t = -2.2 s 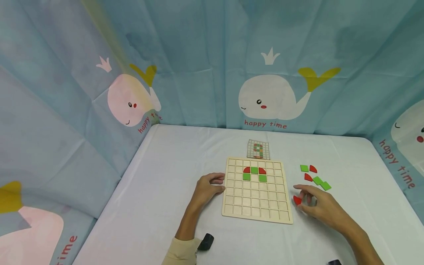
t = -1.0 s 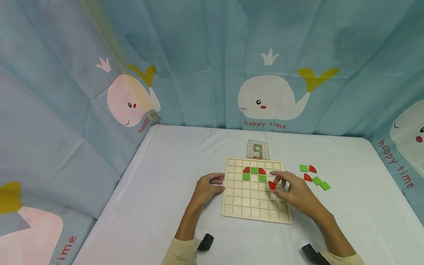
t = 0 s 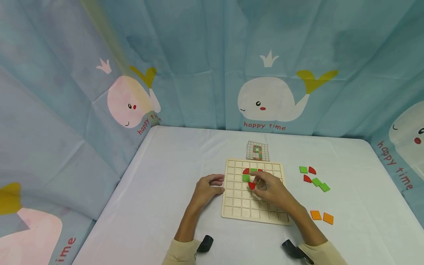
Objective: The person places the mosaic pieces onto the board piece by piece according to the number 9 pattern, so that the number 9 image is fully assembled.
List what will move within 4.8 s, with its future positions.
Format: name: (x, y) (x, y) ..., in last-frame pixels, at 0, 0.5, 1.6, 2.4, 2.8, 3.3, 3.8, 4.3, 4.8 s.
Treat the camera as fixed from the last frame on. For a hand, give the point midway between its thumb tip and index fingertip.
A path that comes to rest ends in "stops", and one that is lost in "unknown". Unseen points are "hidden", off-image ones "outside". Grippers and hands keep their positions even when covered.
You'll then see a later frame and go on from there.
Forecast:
right hand: (249, 184) (244, 184) (243, 183) (252, 183) (266, 180) (287, 178) (305, 178) (320, 181) (327, 185)

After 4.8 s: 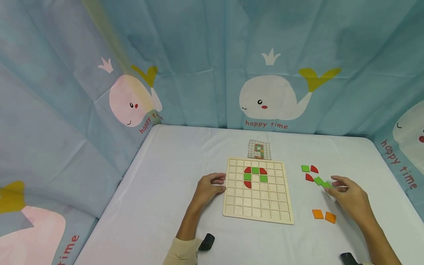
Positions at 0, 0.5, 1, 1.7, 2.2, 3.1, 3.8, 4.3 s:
green square mosaic piece: (327, 185) (326, 186) (327, 187) (323, 186) (313, 184) (292, 183) (277, 184) (268, 185)
right hand: (329, 184) (327, 186) (328, 186) (325, 185) (313, 182) (292, 181) (275, 182) (267, 182)

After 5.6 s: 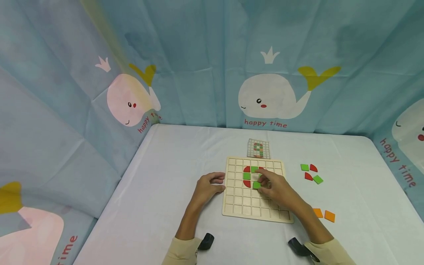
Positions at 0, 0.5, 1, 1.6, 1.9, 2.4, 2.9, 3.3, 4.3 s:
right hand: (253, 182) (252, 182) (251, 182) (254, 182) (260, 182) (280, 183) (304, 187) (319, 195) (328, 212)

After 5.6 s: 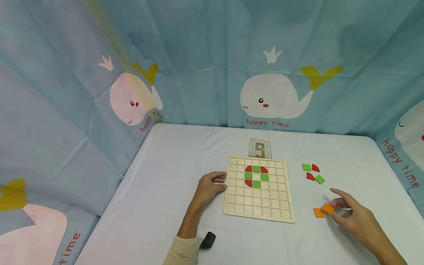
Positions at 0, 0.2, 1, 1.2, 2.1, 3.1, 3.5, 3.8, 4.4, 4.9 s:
orange square mosaic piece: (328, 209) (325, 206) (306, 194) (302, 193) (285, 187) (271, 185) (268, 185) stops
right hand: (328, 204) (324, 203) (305, 192) (301, 191) (282, 185) (269, 183) (264, 182) stops

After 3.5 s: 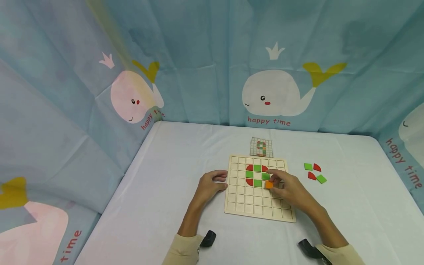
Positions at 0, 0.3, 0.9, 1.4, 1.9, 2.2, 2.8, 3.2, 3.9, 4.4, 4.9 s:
right hand: (266, 182) (263, 181) (262, 182) (263, 182) (266, 183) (276, 182) (297, 184) (306, 187) (318, 190) (323, 183) (325, 180)

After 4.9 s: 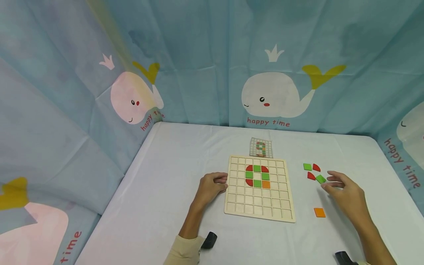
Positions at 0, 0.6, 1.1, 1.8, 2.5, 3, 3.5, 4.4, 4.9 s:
green square mosaic piece: (321, 179) (320, 178) (320, 177) (320, 179) (315, 181) (306, 182) (297, 183) (279, 188) (273, 190)
right hand: (324, 180) (320, 178) (320, 179) (321, 178) (317, 179) (307, 181) (297, 181) (278, 186) (272, 187)

